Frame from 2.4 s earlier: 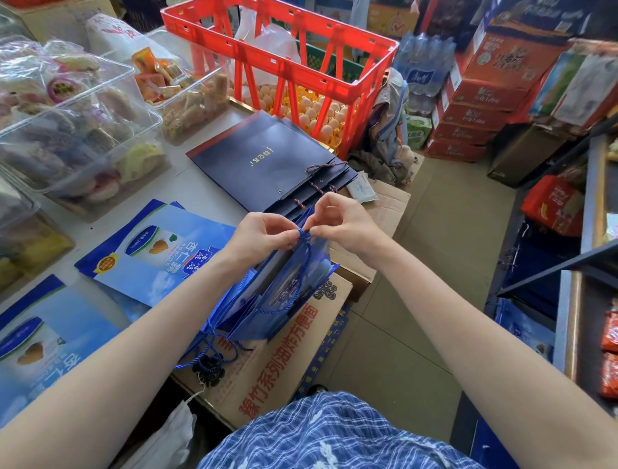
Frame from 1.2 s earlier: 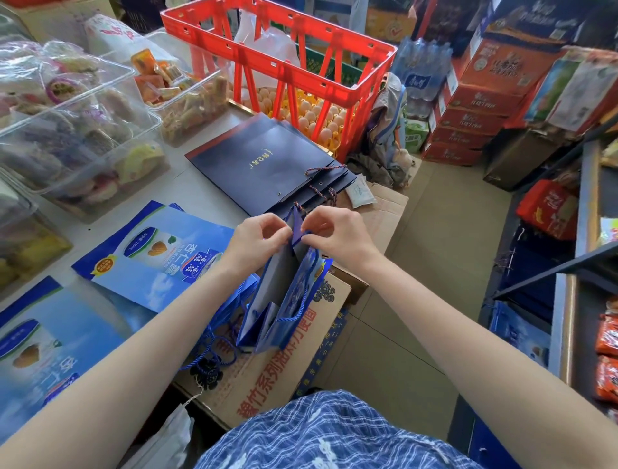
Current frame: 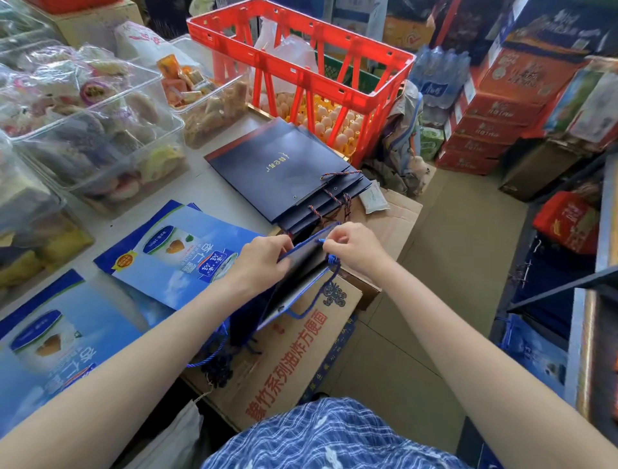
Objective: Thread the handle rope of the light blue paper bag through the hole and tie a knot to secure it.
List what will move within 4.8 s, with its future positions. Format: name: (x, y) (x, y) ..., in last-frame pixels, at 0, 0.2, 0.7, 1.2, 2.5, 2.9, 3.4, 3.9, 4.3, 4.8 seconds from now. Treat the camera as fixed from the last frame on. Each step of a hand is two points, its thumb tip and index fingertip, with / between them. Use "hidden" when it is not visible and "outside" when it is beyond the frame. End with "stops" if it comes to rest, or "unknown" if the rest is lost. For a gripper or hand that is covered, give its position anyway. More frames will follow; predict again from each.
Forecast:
light blue paper bag with rope handles: (285, 288) (288, 293) (282, 298) (280, 298) (311, 304) (310, 305) (313, 305) (319, 295) (328, 298) (320, 302)
left hand: (287, 252)/(291, 249) (283, 260)/(286, 251) (316, 256)/(305, 262) (307, 254)/(302, 253) (304, 235)/(305, 239) (312, 239)/(311, 241) (308, 236)/(301, 243) (307, 251)/(306, 256) (298, 253)/(296, 253) (306, 275)/(298, 256)
right hand: (323, 243)/(326, 250) (324, 246)/(324, 251) (310, 264)/(307, 263) (309, 252)/(316, 240) (312, 240)/(306, 237) (313, 243)/(306, 234) (310, 244)/(309, 233) (322, 238)/(322, 234) (321, 241)/(318, 237) (305, 321)/(287, 288)

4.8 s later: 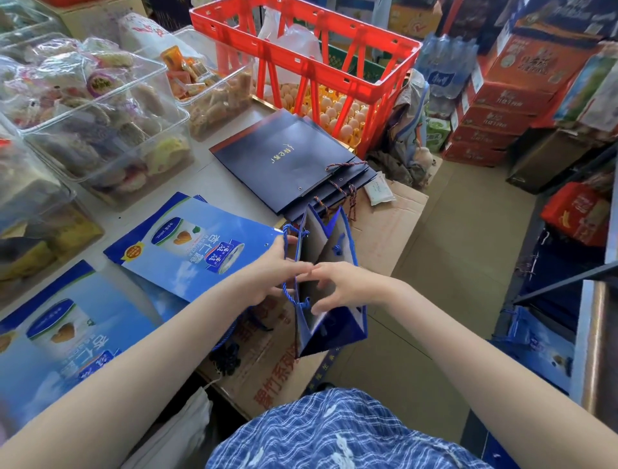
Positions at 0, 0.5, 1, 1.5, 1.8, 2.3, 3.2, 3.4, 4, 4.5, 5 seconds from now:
light blue paper bag with rope handles: (326, 290) (315, 291) (299, 281) (306, 274) (302, 276) (312, 278) (312, 280) (312, 276) (310, 273) (301, 274) (294, 276)
left hand: (312, 264)/(304, 245) (287, 258)/(283, 239) (296, 257)/(286, 231) (279, 253)/(279, 233) (272, 246)/(273, 228) (296, 251)/(287, 229) (317, 284)/(311, 290) (318, 280)/(312, 285) (314, 273)/(309, 279) (307, 268)/(303, 273) (313, 251)/(309, 263)
right hand: (311, 309)/(294, 277) (301, 280)/(299, 280) (315, 288)/(302, 259) (324, 292)/(319, 290) (327, 302)/(321, 293) (333, 299)/(326, 300) (341, 289)/(338, 294) (335, 284)/(334, 291) (334, 269)/(335, 274) (318, 259)/(315, 264) (310, 246)/(308, 244)

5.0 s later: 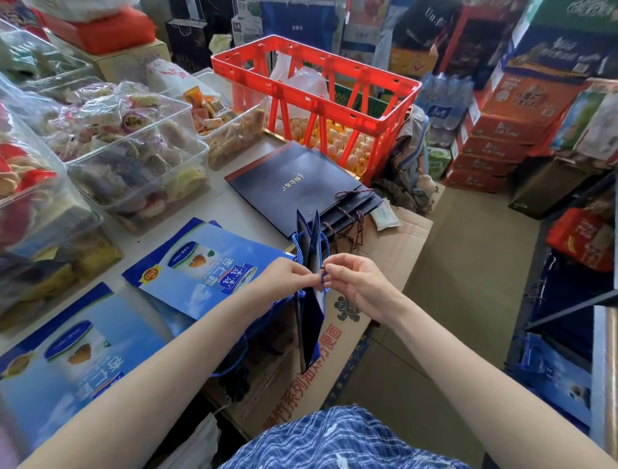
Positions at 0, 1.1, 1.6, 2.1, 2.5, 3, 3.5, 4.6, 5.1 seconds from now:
light blue paper bag with rope handles: (309, 298) (305, 294) (305, 296) (306, 296) (306, 298) (319, 301) (311, 305) (320, 309) (306, 310)
left hand: (328, 274)/(323, 285) (306, 266)/(302, 267) (301, 269)/(297, 274) (306, 265)/(299, 266) (306, 259)/(301, 258) (313, 265)/(305, 269) (301, 263)/(300, 255) (303, 250)/(287, 242) (306, 252)/(291, 241)
right hand: (325, 269)/(322, 266) (308, 267)/(317, 261) (309, 269)/(306, 269) (312, 269)/(306, 269) (308, 266)/(308, 268) (315, 272)/(318, 274) (310, 268)/(303, 265) (311, 261)/(312, 257) (311, 262)/(307, 257)

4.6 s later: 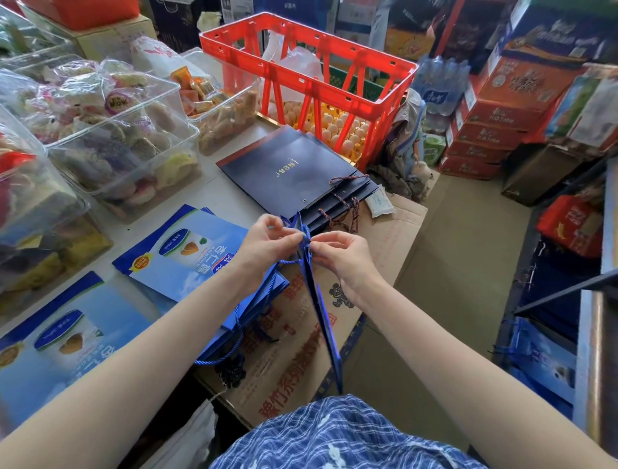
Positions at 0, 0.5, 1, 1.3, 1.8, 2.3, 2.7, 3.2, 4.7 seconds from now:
light blue paper bag with rope handles: (317, 295) (302, 296) (313, 297) (313, 295) (310, 295) (326, 290) (320, 284) (321, 288) (322, 293)
left hand: (298, 236)/(282, 228) (301, 238)/(286, 226) (304, 243)/(298, 239) (306, 239)/(301, 240) (316, 244)/(321, 246) (326, 254)/(324, 256) (322, 274)/(323, 271) (339, 277)/(312, 271) (314, 254)/(321, 218)
right hand: (307, 247)/(308, 243) (307, 248)/(303, 243) (311, 249)/(306, 243) (303, 251)/(301, 235) (313, 237)/(316, 235) (310, 236)/(318, 231) (332, 248)/(333, 247) (335, 265)/(336, 267) (348, 274)/(331, 244)

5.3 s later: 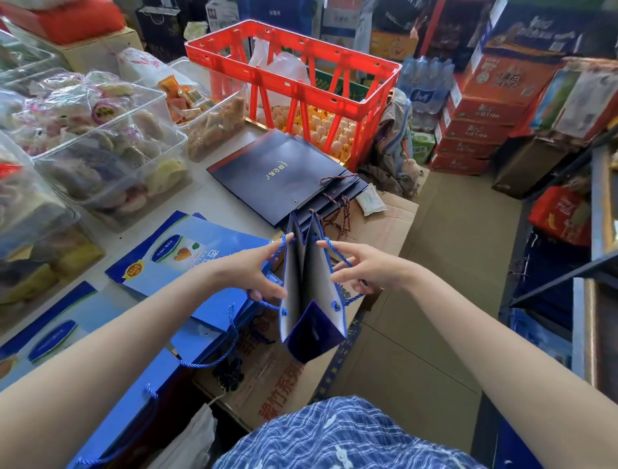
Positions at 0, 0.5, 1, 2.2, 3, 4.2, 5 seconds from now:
light blue paper bag with rope handles: (311, 288) (310, 278) (300, 281) (304, 168) (158, 298) (56, 389) (64, 384)
left hand: (288, 292)/(297, 232) (300, 275)/(299, 213) (302, 246)/(313, 216) (276, 234)/(283, 232) (134, 343)/(122, 317) outside (105, 442)/(56, 465)
right hand: (334, 279)/(316, 241) (332, 275)/(312, 232) (298, 257)/(307, 230) (339, 183)/(322, 144) (245, 311)/(241, 315) (149, 386)/(153, 354) (142, 396)/(153, 348)

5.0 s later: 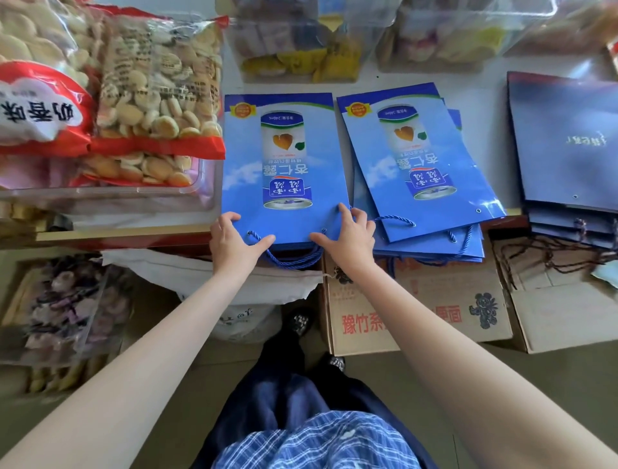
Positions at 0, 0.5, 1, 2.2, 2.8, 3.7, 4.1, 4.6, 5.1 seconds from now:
light blue paper bag with rope handles: (285, 169) (282, 170) (284, 171) (297, 145) stops
light blue paper bag with rope handles: (417, 160) (417, 160) (417, 160) (429, 158) (454, 203) (442, 201) (463, 195) (586, 304) (472, 313)
left hand: (271, 235)/(237, 216) (265, 241)/(248, 212) (229, 271)/(255, 232) (430, 215)/(417, 216) (489, 189)/(470, 196) (490, 221)/(487, 224) (529, 186)/(541, 185) outside (499, 254)/(524, 249)
right hand: (312, 231)/(341, 202) (320, 238)/(323, 207) (343, 247)/(315, 214) (465, 231)/(464, 199) (494, 256)/(487, 245) (566, 292)/(560, 264) (551, 232)/(557, 229) outside (547, 279)/(537, 272)

